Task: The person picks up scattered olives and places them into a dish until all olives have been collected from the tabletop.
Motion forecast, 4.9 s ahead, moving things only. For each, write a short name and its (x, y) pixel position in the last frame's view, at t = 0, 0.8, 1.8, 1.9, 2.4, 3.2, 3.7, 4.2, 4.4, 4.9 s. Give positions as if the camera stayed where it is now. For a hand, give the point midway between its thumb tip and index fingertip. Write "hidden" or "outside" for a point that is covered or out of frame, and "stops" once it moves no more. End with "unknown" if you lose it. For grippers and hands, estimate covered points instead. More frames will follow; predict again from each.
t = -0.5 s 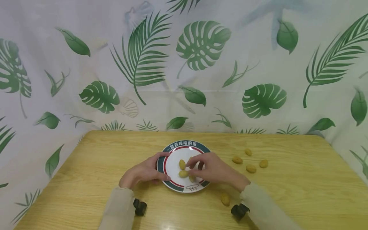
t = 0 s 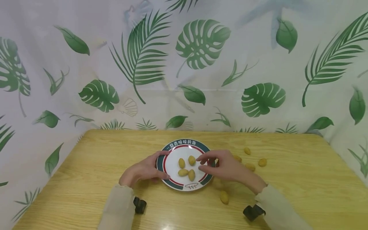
yellow olive: (224, 197) (224, 197) (224, 197) (224, 197) (224, 197) (224, 196) (223, 193) (220, 183) (218, 178) (212, 168)
right hand: (203, 161) (218, 162) (228, 180) (228, 182) (227, 188) (225, 190) (223, 187) (222, 179) (220, 173) (215, 165)

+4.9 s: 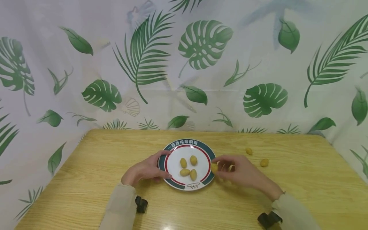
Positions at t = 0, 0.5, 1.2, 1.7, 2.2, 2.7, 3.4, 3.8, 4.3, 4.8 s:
yellow olive: (214, 168) (207, 165) (201, 165) stops
right hand: (217, 164) (210, 162) (204, 162) (204, 164) (204, 164) (207, 161) (217, 157) (224, 155) (233, 152) (242, 151)

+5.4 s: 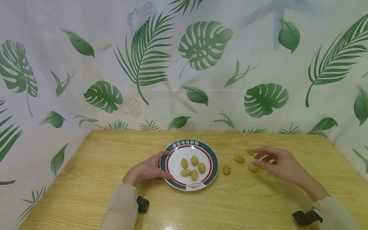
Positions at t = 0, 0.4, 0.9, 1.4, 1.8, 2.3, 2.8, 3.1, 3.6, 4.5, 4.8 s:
yellow olive: (253, 168) (253, 168) (253, 168) (252, 167) (253, 167) (252, 167) (251, 164) (248, 162) (239, 158) (217, 154) (211, 155)
right hand: (253, 153) (256, 156) (254, 160) (252, 163) (251, 163) (252, 162) (250, 159) (248, 157) (240, 155) (221, 152) (214, 153)

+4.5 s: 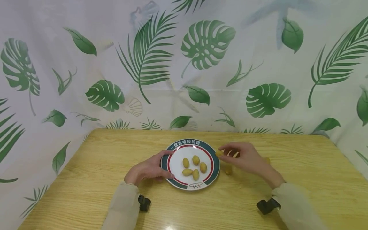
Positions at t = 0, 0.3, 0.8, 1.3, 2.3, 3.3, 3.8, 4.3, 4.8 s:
yellow olive: (219, 154) (213, 155) (206, 155) (200, 151) (188, 156) stops
right hand: (222, 152) (216, 153) (209, 153) (203, 150) (193, 153) (205, 149) (213, 147) (225, 149) (233, 153)

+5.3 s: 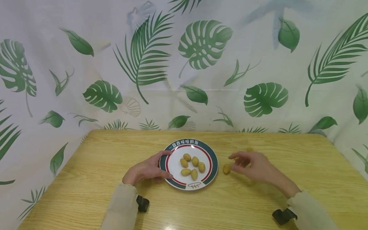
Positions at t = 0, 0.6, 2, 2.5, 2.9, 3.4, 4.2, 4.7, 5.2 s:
yellow olive: (227, 169) (227, 169) (226, 165) (218, 159) (207, 156) (195, 156) (181, 160) (179, 165) (178, 167)
right hand: (232, 159) (229, 164) (228, 162) (220, 157) (211, 154) (199, 154) (186, 159) stops

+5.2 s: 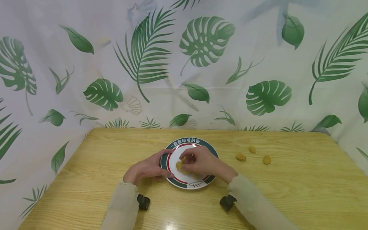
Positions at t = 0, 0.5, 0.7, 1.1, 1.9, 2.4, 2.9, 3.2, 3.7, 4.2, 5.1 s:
right hand: (187, 161) (192, 157) (196, 154) (203, 150) (219, 148) (232, 148) (240, 149) (242, 150) (241, 154) stops

